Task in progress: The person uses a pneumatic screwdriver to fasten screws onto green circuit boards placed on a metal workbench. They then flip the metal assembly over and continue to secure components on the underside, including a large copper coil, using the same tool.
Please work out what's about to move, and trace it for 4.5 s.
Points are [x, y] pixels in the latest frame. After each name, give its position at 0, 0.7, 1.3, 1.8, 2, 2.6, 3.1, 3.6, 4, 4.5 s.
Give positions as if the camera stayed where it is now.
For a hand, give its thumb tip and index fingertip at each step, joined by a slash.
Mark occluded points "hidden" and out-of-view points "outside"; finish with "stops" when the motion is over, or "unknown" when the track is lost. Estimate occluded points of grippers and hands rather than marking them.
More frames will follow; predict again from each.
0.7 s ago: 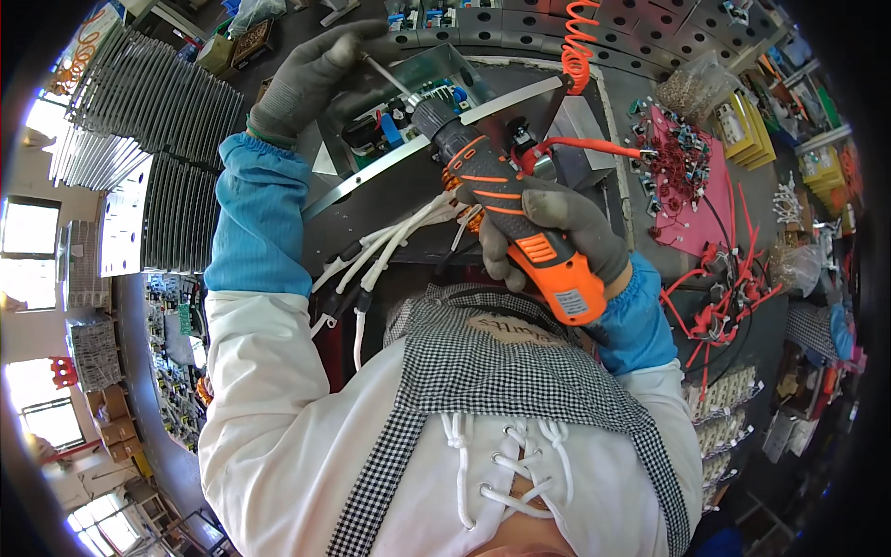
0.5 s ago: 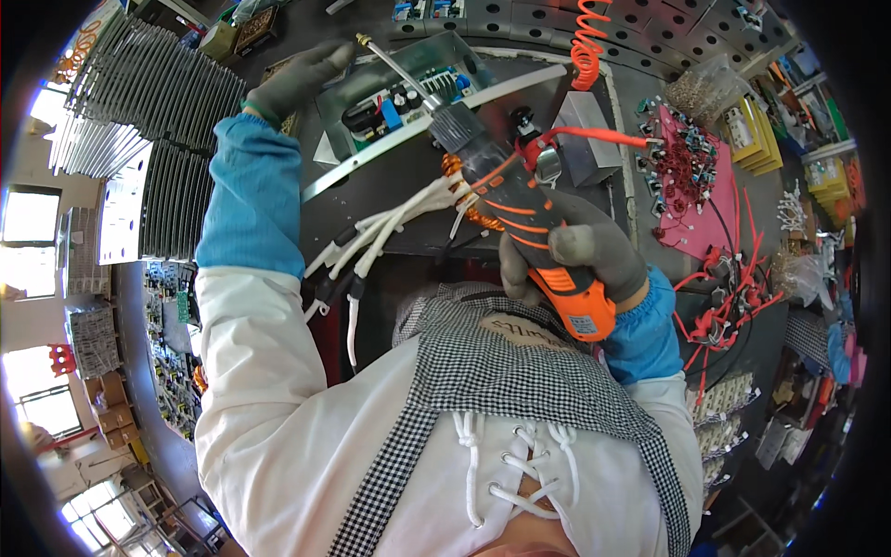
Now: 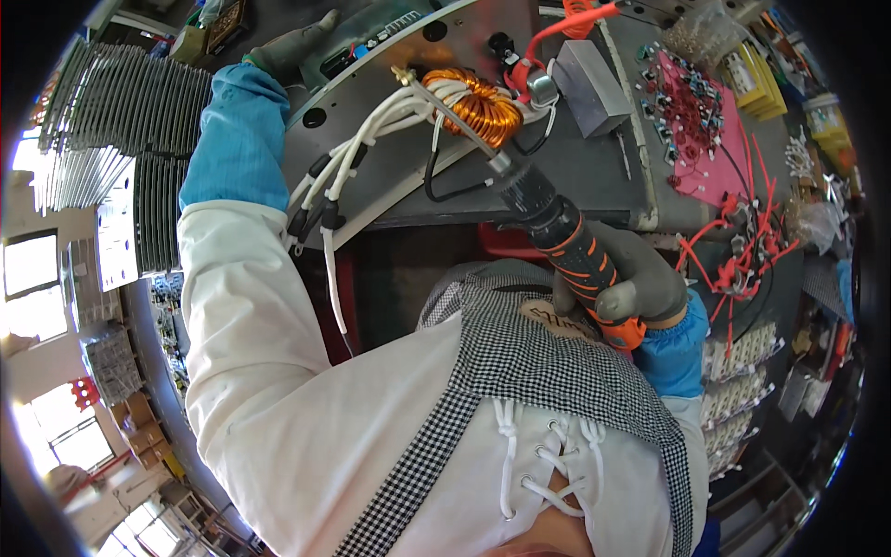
orange and black power screwdriver: [561, 240] [462, 259] [464, 269] [440, 282] [441, 276] [439, 279] [682, 260] [586, 197] [581, 186] [561, 189]
metal panel assembly with circuit boards and copper coil: [390, 70] [374, 151] [385, 137] [358, 146] [359, 141] [404, 110] [429, 90] [457, 85] stops
small brass screw: [401, 74] [351, 139] hidden hidden hidden hidden hidden hidden hidden hidden
left hand: [334, 2]/[356, 21] [346, 11]/[364, 34] [334, 21]/[352, 45] [331, 25]/[350, 52] [332, 26]/[351, 53] [324, 27]/[346, 53] [329, 51]/[348, 59] stops
right hand: [605, 313]/[545, 251] [462, 291]/[451, 269] [460, 294]/[452, 286] [434, 298]/[423, 287] [439, 292]/[423, 289] [439, 299]/[422, 295] [679, 292]/[662, 253] [608, 228]/[578, 201] [601, 215]/[571, 194] [568, 223]/[555, 187]

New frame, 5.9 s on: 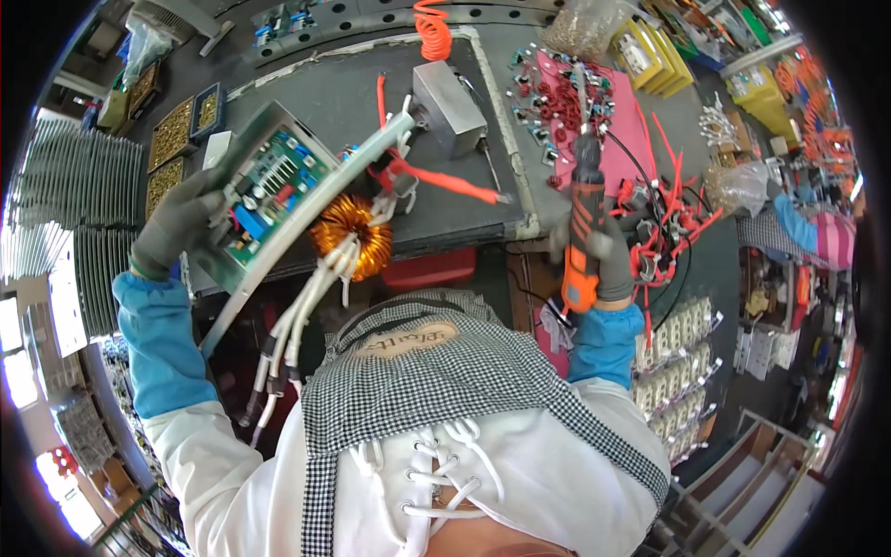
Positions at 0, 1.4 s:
orange and black power screwdriver: [585, 216] [505, 190]
metal panel assembly with circuit boards and copper coil: [303, 216] [320, 268]
left hand: [214, 195]/[234, 175] [239, 307]/[236, 314]
right hand: [583, 241]/[562, 206] [426, 199]/[418, 187]

